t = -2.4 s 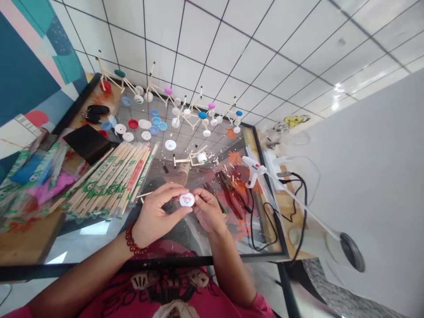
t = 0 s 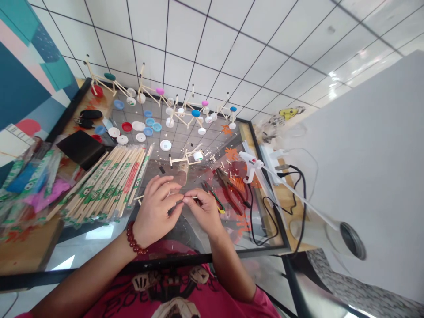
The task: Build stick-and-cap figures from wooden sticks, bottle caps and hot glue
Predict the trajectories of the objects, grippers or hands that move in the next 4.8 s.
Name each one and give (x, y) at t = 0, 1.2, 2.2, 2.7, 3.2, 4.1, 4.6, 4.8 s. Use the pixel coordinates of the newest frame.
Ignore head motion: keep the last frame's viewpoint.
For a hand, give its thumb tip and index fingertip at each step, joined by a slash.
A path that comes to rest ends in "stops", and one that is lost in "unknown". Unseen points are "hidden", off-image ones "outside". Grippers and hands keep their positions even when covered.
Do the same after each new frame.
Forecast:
white hot glue gun: (252, 163) (254, 162) (209, 189) stops
wooden stick with white cap: hidden (171, 199) (165, 192) (165, 192) (167, 192) (164, 185) stops
left hand: (181, 201)/(187, 203) (179, 194)/(174, 195) (172, 185)/(168, 188) (172, 186)/(167, 190) (173, 186)/(169, 190) (171, 187)/(164, 188) stops
right hand: (183, 196)/(183, 201) (246, 166)/(247, 168) (206, 201)/(202, 193) stops

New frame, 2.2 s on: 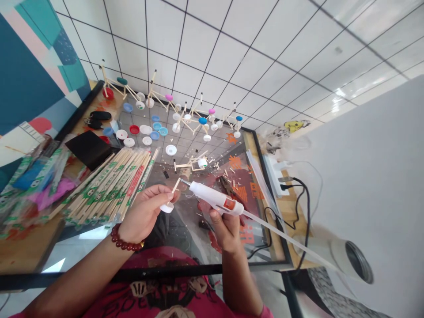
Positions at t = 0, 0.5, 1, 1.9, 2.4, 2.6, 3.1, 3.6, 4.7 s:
white hot glue gun: (216, 199) (216, 200) (216, 200) (217, 201) (217, 201) (218, 201) (219, 201) (218, 201) (238, 188)
right hand: (210, 210)/(206, 201) (210, 211)/(208, 199) (211, 213)/(208, 201) (211, 212)/(207, 201) (212, 212)/(208, 201) (212, 212)/(210, 201) (212, 213)/(209, 204) (211, 213)/(205, 203) (228, 197)/(224, 189)

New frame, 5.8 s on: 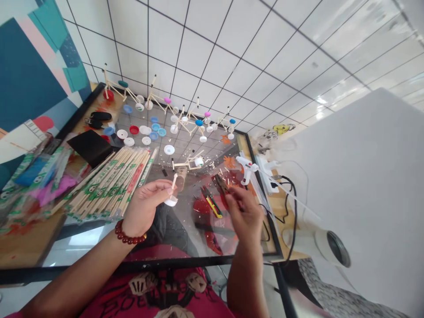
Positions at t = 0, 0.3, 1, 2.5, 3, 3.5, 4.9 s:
wooden stick with white cap: (172, 193) (175, 195) (183, 192) (182, 186) (186, 189) stops
left hand: (176, 188)/(171, 189) (179, 189)/(173, 189) (184, 190)/(181, 190) (178, 178)/(173, 180) (181, 186)/(174, 187) (182, 182)/(178, 184) (175, 186)/(178, 184)
right hand: (228, 195)/(228, 188) (193, 190)/(188, 190) (182, 193)/(178, 190) (179, 195)/(189, 185) (183, 201)/(191, 180) (176, 195)/(181, 188) (176, 194)/(184, 183)

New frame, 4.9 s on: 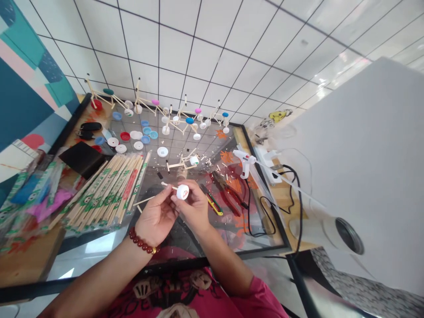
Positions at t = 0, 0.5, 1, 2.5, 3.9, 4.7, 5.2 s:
wooden stick with white cap: (182, 192) (199, 184) (197, 185) (192, 197) (187, 191) (185, 206) (185, 205)
white bottle cap: hidden (163, 198) (164, 199) (170, 197) (165, 194) (169, 209) (168, 209)
left hand: (170, 189)/(172, 187) (178, 205)/(175, 201) (164, 204)/(168, 193) (169, 203)/(168, 189) (165, 198)/(166, 187) (165, 210)/(171, 201) (167, 209)/(172, 201)
right hand: (170, 197)/(177, 185) (187, 185)/(189, 186) (187, 187)/(190, 189) (180, 198)/(182, 201) (174, 199)/(180, 181) (183, 212)/(181, 198) (184, 211)/(179, 199)

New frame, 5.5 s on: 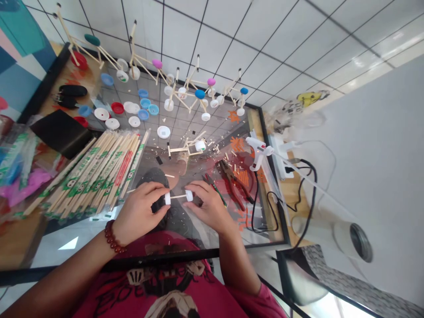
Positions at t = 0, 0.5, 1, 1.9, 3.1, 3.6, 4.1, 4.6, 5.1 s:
wooden stick with white cap: (186, 196) (176, 198) (174, 198) (186, 197) (184, 200) (183, 193) stops
left hand: (166, 199)/(171, 192) (166, 201)/(170, 193) (165, 200)/(170, 197) (166, 199)/(168, 193) (168, 201)/(170, 190) (173, 205)/(173, 187) (167, 201)/(172, 179) (165, 201)/(168, 190) (165, 200)/(169, 188)
right hand: (185, 201)/(181, 190) (178, 203)/(174, 195) (179, 199)/(174, 199) (188, 202)/(184, 194) (184, 209)/(184, 198) (185, 200)/(182, 191) (184, 199)/(181, 186) (185, 199)/(180, 189) (182, 199)/(178, 190)

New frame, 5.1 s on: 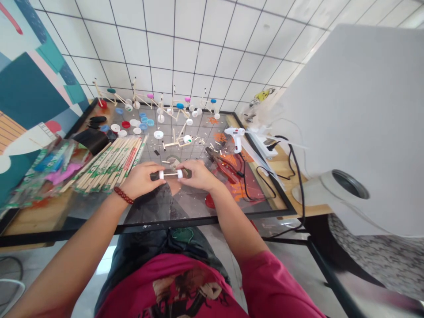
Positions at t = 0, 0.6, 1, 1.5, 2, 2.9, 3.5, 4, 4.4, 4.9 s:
left hand: (164, 179)/(166, 171) (165, 181)/(167, 168) (164, 179)/(166, 171) (166, 182)/(167, 168) (166, 180)/(164, 162) (165, 175)/(164, 162) (121, 155)/(124, 156) (140, 162)/(141, 164) (138, 154)/(138, 158) (138, 168)/(134, 169)
right hand: (179, 179)/(174, 172) (180, 181)/(173, 169) (180, 180)/(176, 171) (182, 178)/(176, 166) (195, 186)/(192, 175) (184, 180)/(180, 165) (213, 153)/(208, 152) (226, 150)/(221, 148) (207, 161)/(203, 162) (210, 160)/(206, 159)

